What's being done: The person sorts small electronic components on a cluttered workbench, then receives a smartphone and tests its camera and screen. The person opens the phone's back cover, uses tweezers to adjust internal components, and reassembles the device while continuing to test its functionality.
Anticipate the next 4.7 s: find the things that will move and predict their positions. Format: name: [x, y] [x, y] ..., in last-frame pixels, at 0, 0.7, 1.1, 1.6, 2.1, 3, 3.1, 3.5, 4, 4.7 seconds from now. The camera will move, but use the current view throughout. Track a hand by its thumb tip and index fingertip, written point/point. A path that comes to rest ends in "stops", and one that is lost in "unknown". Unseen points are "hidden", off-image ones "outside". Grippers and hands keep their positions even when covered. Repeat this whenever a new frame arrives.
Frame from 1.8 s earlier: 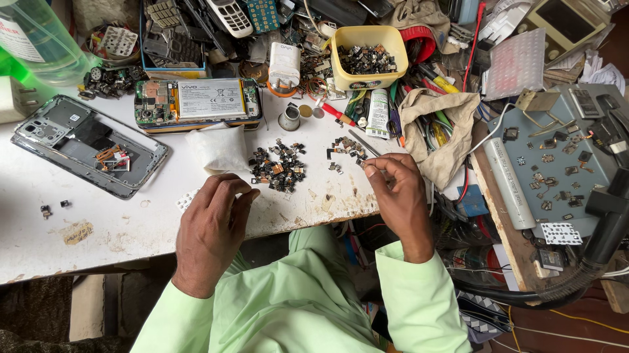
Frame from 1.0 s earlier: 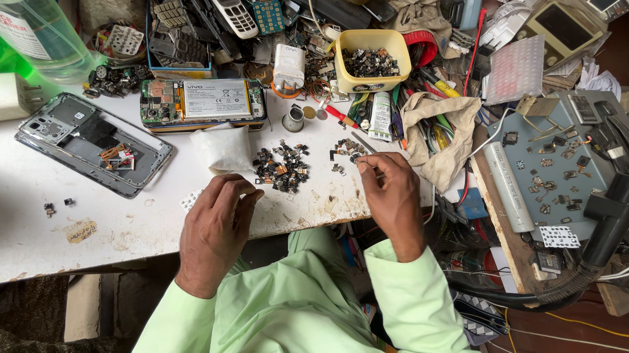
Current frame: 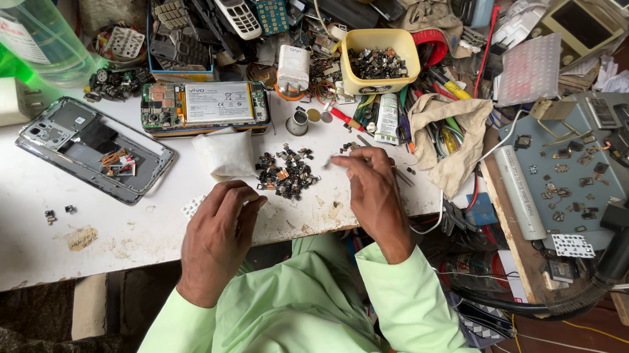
small bunch of tiny metallic phone parts: [350, 148] [362, 155] [363, 159] [360, 158] [362, 158] hidden hidden hidden [364, 161] [359, 163]
right hand: [357, 175]/[340, 156] [380, 171]/[359, 140] [379, 174]/[355, 146] [378, 173]/[353, 143] [358, 159]/[360, 147] [345, 172]/[351, 152] [345, 174]/[351, 152] [331, 171]/[335, 149] [381, 182]/[364, 158] [387, 185]/[367, 159]

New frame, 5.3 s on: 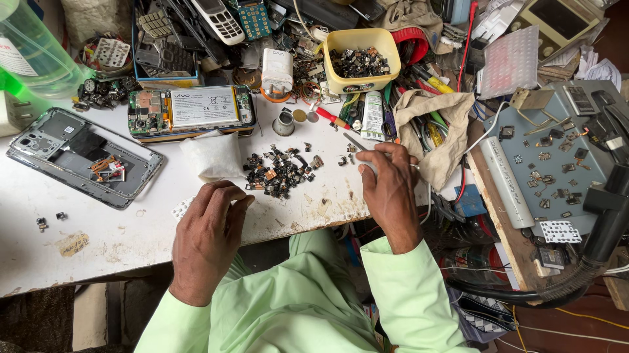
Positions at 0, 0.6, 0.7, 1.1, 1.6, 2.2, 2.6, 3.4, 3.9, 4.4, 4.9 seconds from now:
pile of small black electronic components: [277, 172] [277, 172] [277, 172] [277, 172] [277, 172] [279, 171] [277, 170] [268, 174] [275, 176] [263, 167] [263, 167]
left hand: [247, 205]/[241, 196] [247, 204]/[241, 195] [247, 204]/[241, 195] [245, 204]/[240, 194] [244, 205]/[239, 195] [244, 204]/[238, 195] [243, 204]/[239, 195] [243, 202]/[239, 194] [244, 201]/[238, 193] [235, 203]/[232, 192] [253, 209]/[230, 178]
right hand: [363, 171]/[360, 157] [369, 162]/[358, 144] [365, 163]/[358, 147] [359, 160]/[360, 141] [350, 172]/[349, 127] [329, 163]/[320, 119] [323, 174]/[295, 129] [306, 173]/[288, 136] [318, 186]/[300, 155] [314, 190]/[310, 149] [310, 168]/[291, 131]

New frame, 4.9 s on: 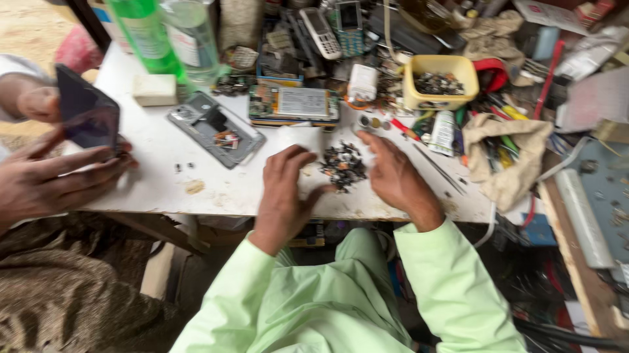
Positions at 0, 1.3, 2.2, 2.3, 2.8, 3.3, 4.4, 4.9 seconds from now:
smartphone with exposed back: [88, 111] [88, 111] [318, 208] [337, 202] [375, 168] [369, 172] [365, 160] [367, 157]
left hand: [325, 189]/[313, 157] [255, 248]/[235, 239] [275, 230]/[336, 179] [304, 237]/[341, 172] [385, 209]/[313, 143] [330, 165]/[364, 159] [330, 160]/[375, 158] [331, 156]/[377, 155]
right hand: [375, 171]/[364, 137] [135, 225]/[79, 132] [338, 204]/[285, 244] [365, 200]/[315, 223] [382, 202]/[370, 190] [395, 186]/[383, 184] [381, 230]/[373, 180] [391, 241]/[381, 195]

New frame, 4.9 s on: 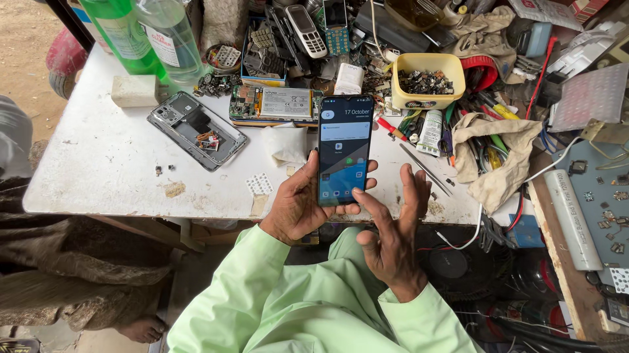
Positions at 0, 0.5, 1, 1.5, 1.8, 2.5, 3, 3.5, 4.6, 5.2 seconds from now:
smartphone with exposed back: [345, 151] [346, 153] [354, 153] [358, 154] stops
left hand: [310, 150]/[358, 149] [310, 150]/[360, 150] [317, 149]/[368, 150] [321, 151]/[372, 152] stops
right hand: [366, 236]/[360, 190] [375, 243]/[367, 196] [384, 247]/[377, 198] [395, 248]/[389, 199] [396, 247]/[391, 197] [380, 245]/[375, 194] [394, 246]/[388, 198] stops

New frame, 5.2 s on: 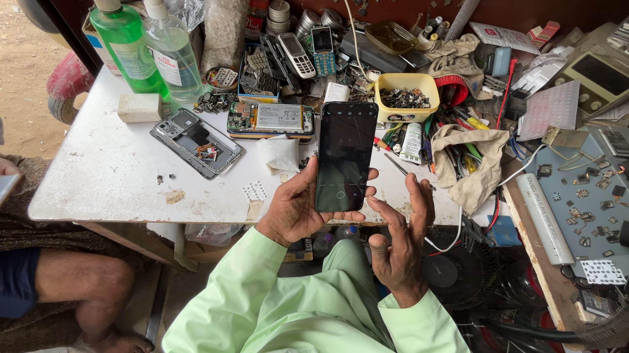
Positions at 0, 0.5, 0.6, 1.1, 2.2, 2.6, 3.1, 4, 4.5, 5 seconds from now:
smartphone with exposed back: [345, 157] [347, 154] [347, 152] [344, 155] [347, 171] [347, 164] [344, 165] [345, 168] [334, 175] [329, 209]
left hand: [309, 155]/[359, 159] [309, 151]/[359, 155] [310, 151]/[359, 153] [312, 155]/[361, 153] [359, 195]/[334, 135] [363, 202]/[333, 129] [364, 199]/[331, 127] [367, 199]/[334, 127] [336, 200]/[347, 154] [321, 203]/[359, 193]
right hand: [378, 239]/[374, 198] [361, 246]/[357, 205] [353, 247]/[350, 206] [350, 221]/[371, 187] [368, 221]/[374, 189] [371, 177]/[371, 174] [364, 178]/[363, 175] [366, 178]/[366, 177] [369, 177]/[364, 171] [362, 183]/[364, 169]

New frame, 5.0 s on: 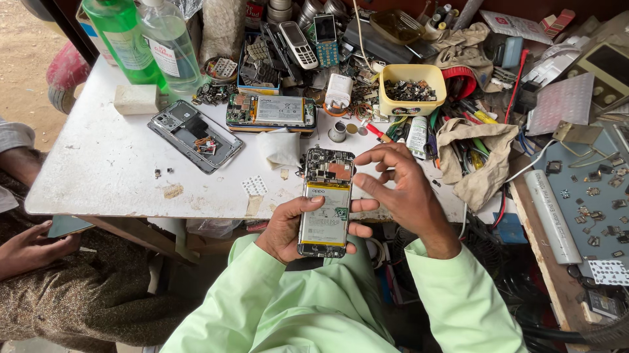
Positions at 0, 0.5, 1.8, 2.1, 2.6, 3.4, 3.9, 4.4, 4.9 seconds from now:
metal tweezers: hidden [403, 160] [401, 196] [402, 198] [401, 196] [398, 193] [376, 150] [450, 139] [402, 173]
smartphone with exposed back: [326, 203] [332, 217] [339, 237] [340, 238] [341, 238] [340, 231] [323, 248] [322, 253] [355, 256]
left hand: [319, 197]/[358, 187] [338, 212]/[347, 192] [346, 195]/[353, 195] [346, 195]/[353, 193] [347, 195]/[356, 191] [343, 193]/[351, 185] [324, 214]/[325, 199] [325, 231]/[321, 201] [360, 235]/[356, 204]
right hand: [361, 176]/[363, 161] [415, 170]/[420, 158] [382, 200]/[390, 190] [385, 201]/[392, 191] [388, 200]/[396, 190] [381, 194]/[390, 187] [359, 151]/[367, 148] [437, 140]/[440, 132] [416, 174]/[416, 166]

